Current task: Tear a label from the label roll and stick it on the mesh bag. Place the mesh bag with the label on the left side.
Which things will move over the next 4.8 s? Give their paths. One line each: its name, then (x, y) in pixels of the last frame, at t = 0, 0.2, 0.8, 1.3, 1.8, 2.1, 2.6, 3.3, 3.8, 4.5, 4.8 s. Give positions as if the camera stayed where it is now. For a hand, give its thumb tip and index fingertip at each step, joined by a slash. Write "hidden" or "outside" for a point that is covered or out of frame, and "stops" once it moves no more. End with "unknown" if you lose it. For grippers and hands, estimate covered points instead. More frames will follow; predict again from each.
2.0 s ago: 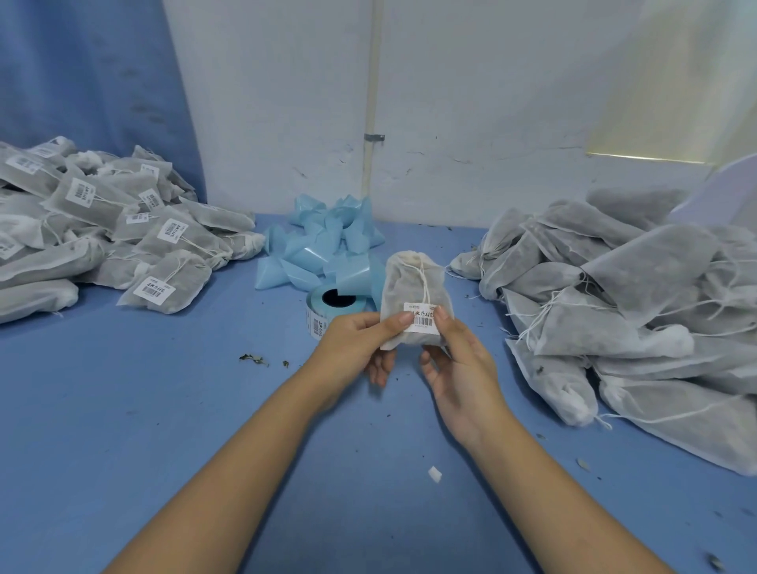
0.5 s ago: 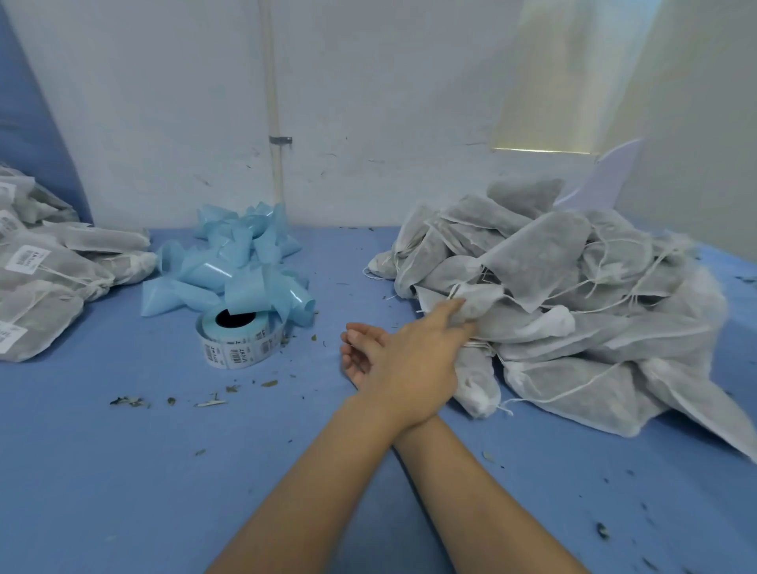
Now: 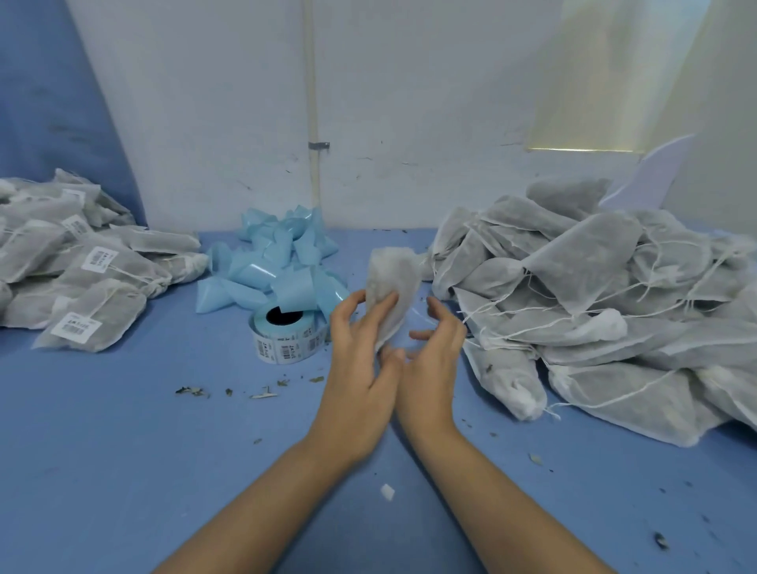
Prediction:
white mesh bag: (394, 290) (404, 298) (427, 317) (403, 327) (370, 318) (378, 323) (381, 323) (382, 324) (373, 304) (386, 329) (385, 333)

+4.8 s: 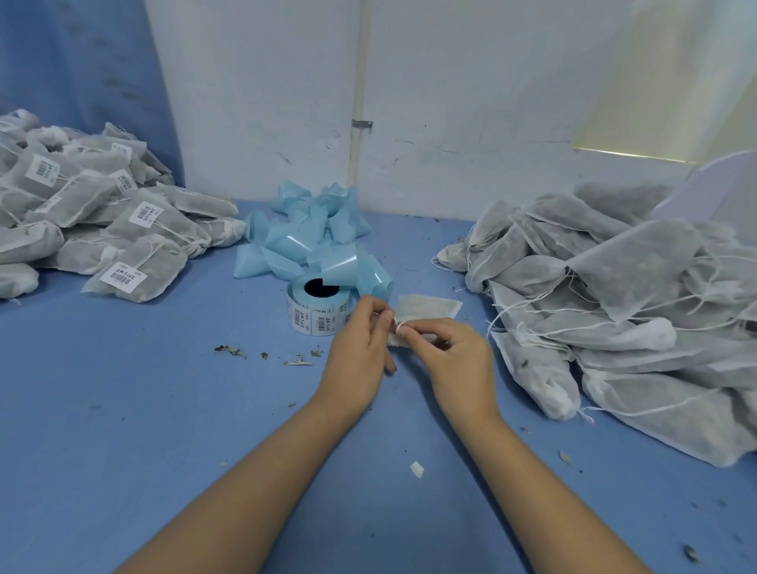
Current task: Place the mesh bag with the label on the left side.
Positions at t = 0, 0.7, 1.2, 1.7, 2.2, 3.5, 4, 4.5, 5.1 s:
white mesh bag: (423, 316) (423, 313) (423, 313) (415, 315) (416, 316) (385, 308) (379, 304) (357, 329) (377, 357)
left hand: (388, 308)/(393, 320) (393, 312)/(402, 318) (396, 316)/(407, 321) (398, 320)/(408, 324) (401, 321)/(409, 326) (354, 309)/(363, 282) (383, 304)/(382, 295) (335, 308)/(348, 322) (363, 340)/(396, 329)
right hand: (401, 327)/(395, 327) (401, 327)/(397, 331) (417, 315)/(410, 316) (435, 311)/(433, 310) (437, 310)/(439, 310) (411, 324)/(406, 324) (400, 327)/(403, 328) (399, 334)/(404, 335) (407, 331)/(412, 316)

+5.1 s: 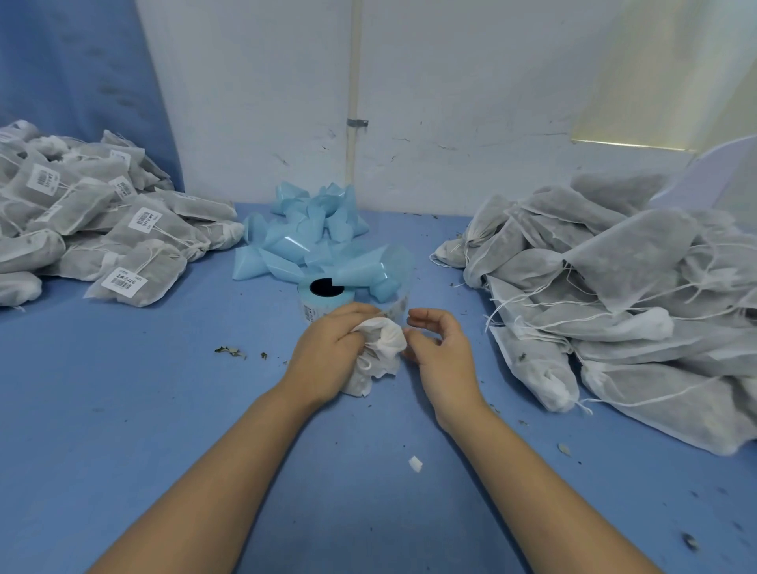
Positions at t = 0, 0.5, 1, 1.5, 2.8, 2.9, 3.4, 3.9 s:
white mesh bag: (375, 354) (383, 357) (382, 356) (366, 324) (366, 283) (368, 283) (385, 287) (405, 284)
white barcode label: hidden hidden hidden (423, 302) (382, 315) (380, 316) (385, 320) (401, 309)
left hand: (360, 338)/(392, 327) (372, 345)/(403, 333) (373, 344)/(397, 338) (352, 320)/(362, 271) (368, 275)/(364, 281) (371, 273)/(368, 280) (389, 280)/(383, 284) (388, 300)/(393, 298)
right hand: (405, 328)/(409, 313) (400, 323)/(397, 302) (413, 315)/(409, 316) (432, 319)/(430, 304) (380, 317)/(376, 324) (375, 316)/(374, 329) (385, 320)/(391, 308) (412, 304)/(410, 298)

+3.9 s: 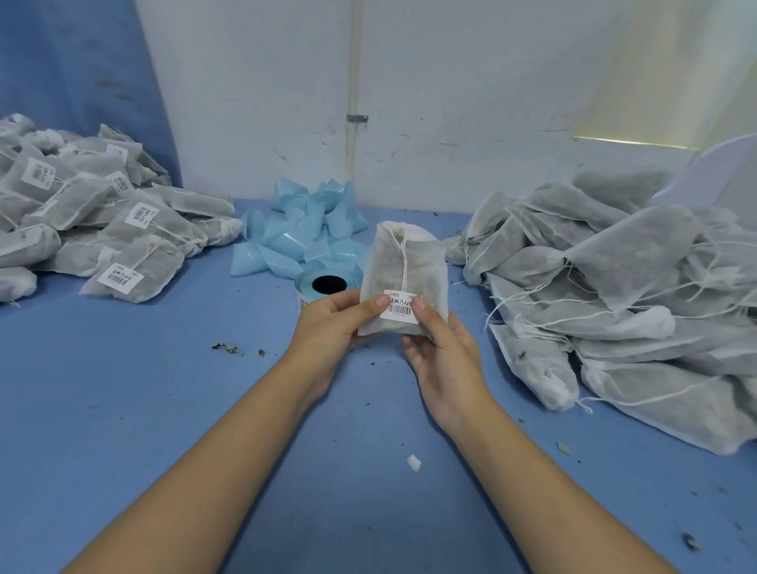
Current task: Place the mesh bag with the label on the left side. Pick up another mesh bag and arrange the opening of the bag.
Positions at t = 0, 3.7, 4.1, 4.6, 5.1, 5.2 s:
white mesh bag: (405, 281) (116, 226) stops
white mesh bag: (539, 368) (395, 261) (402, 267) (418, 287) stops
white barcode label: (400, 307) (93, 228) stops
left hand: (387, 297)/(392, 295) (381, 273)/(398, 280) (384, 297)/(394, 287) (401, 330)/(427, 312) (420, 339)/(433, 327) (410, 326)/(416, 327)
right hand: (411, 301)/(409, 296) (415, 312)/(403, 325) (398, 334)/(430, 301) (407, 316)/(403, 317) (425, 316)/(423, 317) (426, 315)/(418, 313)

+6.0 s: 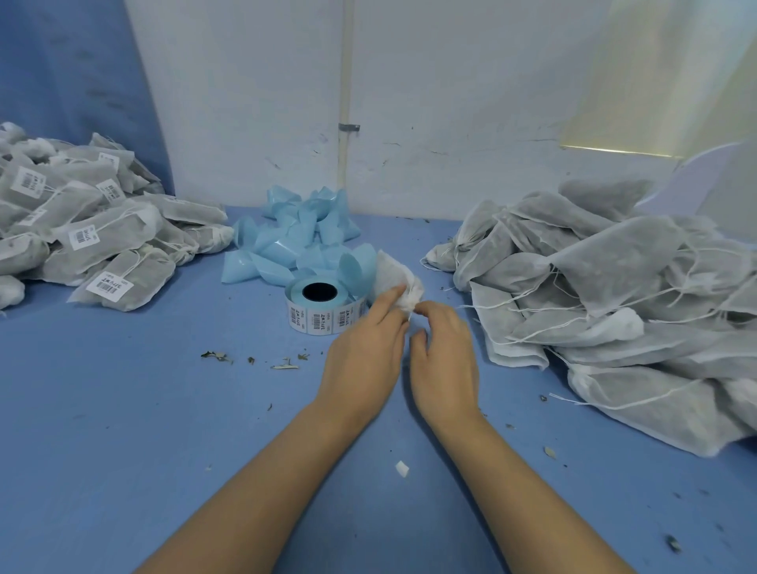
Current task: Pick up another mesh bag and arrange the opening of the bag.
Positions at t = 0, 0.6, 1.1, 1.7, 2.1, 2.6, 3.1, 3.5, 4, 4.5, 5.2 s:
white mesh bag: (396, 283) (404, 296) (403, 304) (408, 316) (409, 314) (411, 305) (407, 305) (410, 306) (405, 308) (403, 308) (383, 299)
left hand: (402, 321)/(407, 320) (412, 327)/(424, 330) (415, 328)/(422, 326) (381, 306)/(389, 318) (378, 302)/(385, 316) (396, 313)/(408, 313) (390, 311)/(402, 316) (390, 313)/(404, 321) (379, 313)/(385, 321) (374, 342)/(393, 321) (342, 280)/(352, 261)
right hand: (423, 331)/(412, 308) (428, 320)/(422, 282) (428, 312)/(418, 294) (413, 315)/(415, 305) (392, 326)/(387, 318) (400, 326)/(403, 328) (410, 322)/(397, 322) (414, 313)/(407, 315) (406, 316)/(406, 320) (414, 317)/(418, 322) (400, 315)/(408, 314)

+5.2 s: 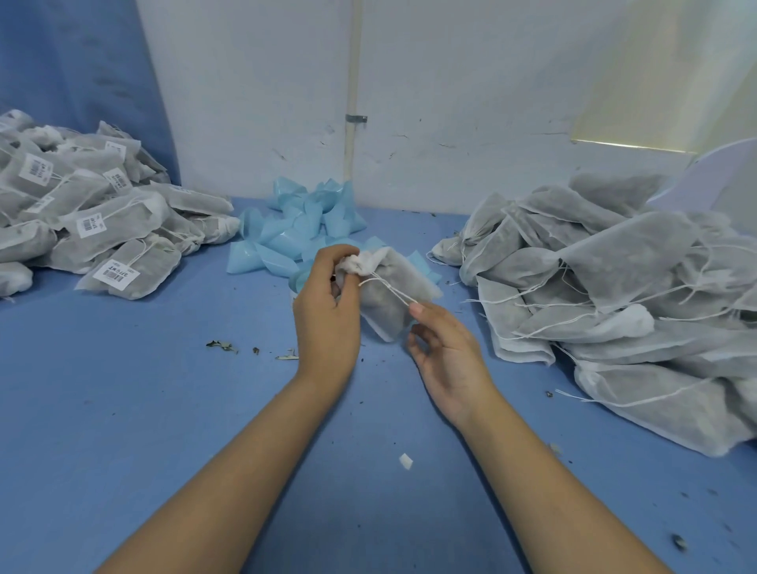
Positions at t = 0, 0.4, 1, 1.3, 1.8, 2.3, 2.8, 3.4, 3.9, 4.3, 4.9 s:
white mesh bag: (389, 291) (392, 293) (378, 288) (351, 291) (364, 336) (365, 342) (373, 354) (366, 331) (355, 292) (345, 286) (359, 287)
roll of barcode labels: (305, 288) (305, 288) (305, 288) (312, 290) (322, 294) (323, 294) (335, 296) (331, 292) hidden hidden hidden
white barcode label: hidden hidden hidden hidden hidden hidden hidden (415, 311) (400, 289) (382, 299) (377, 313)
left hand: (348, 272)/(359, 253) (352, 285)/(372, 256) (379, 283)/(335, 256) (356, 288)/(349, 270) (352, 316)/(365, 309) (361, 331)/(377, 320) (369, 352)/(400, 324) (366, 326)/(380, 310) (364, 290)/(348, 262) (358, 276)/(328, 256) (364, 269)/(352, 254)
right hand: (406, 308)/(414, 307) (407, 310)/(410, 310) (396, 315)/(404, 314) (406, 323)/(407, 313) (408, 330)/(402, 316) (410, 330)/(404, 313) (399, 326)/(396, 307) (425, 309)/(422, 299) (409, 307)/(416, 291) (389, 317)/(387, 304) (394, 319)/(388, 303)

